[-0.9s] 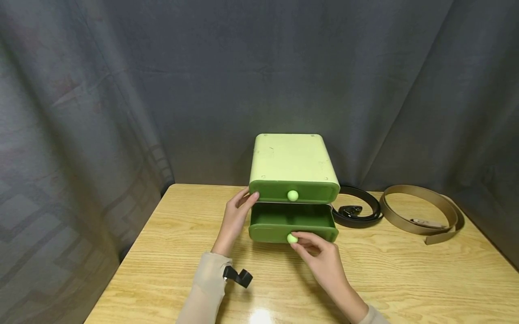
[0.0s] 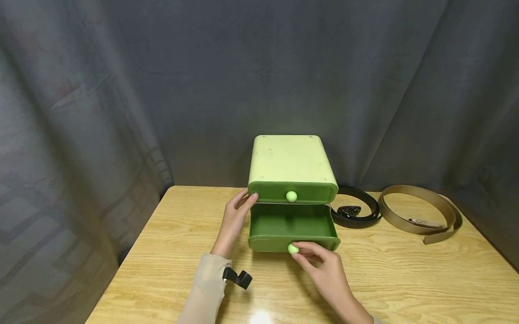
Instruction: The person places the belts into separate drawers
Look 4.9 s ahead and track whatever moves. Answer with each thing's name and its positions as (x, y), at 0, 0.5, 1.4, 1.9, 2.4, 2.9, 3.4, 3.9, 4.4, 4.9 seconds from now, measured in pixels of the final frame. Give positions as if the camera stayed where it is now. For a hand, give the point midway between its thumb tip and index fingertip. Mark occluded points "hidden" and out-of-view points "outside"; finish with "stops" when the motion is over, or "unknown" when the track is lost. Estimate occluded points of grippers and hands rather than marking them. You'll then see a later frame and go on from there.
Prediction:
green drawer with round knob: (293, 232) (293, 235) (295, 238) (295, 240) stops
right hand: (296, 254) (297, 259) (297, 267) (296, 271) (296, 275) (297, 282) (297, 282) (299, 281) (310, 285) (331, 277)

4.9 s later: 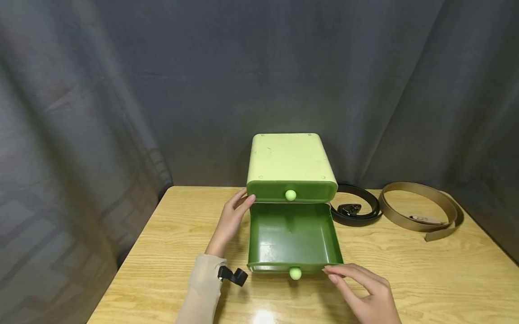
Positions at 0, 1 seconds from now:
right hand: (332, 277) (359, 243)

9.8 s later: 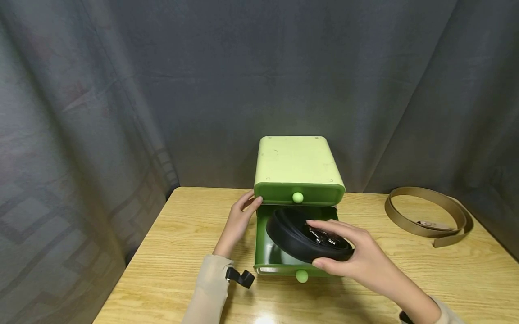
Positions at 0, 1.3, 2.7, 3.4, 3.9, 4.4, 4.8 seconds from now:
coiled black belt: (308, 236) (297, 232) (296, 234) stops
right hand: (315, 245) (301, 241) (298, 250) (304, 241) (313, 251) (318, 268) (322, 280)

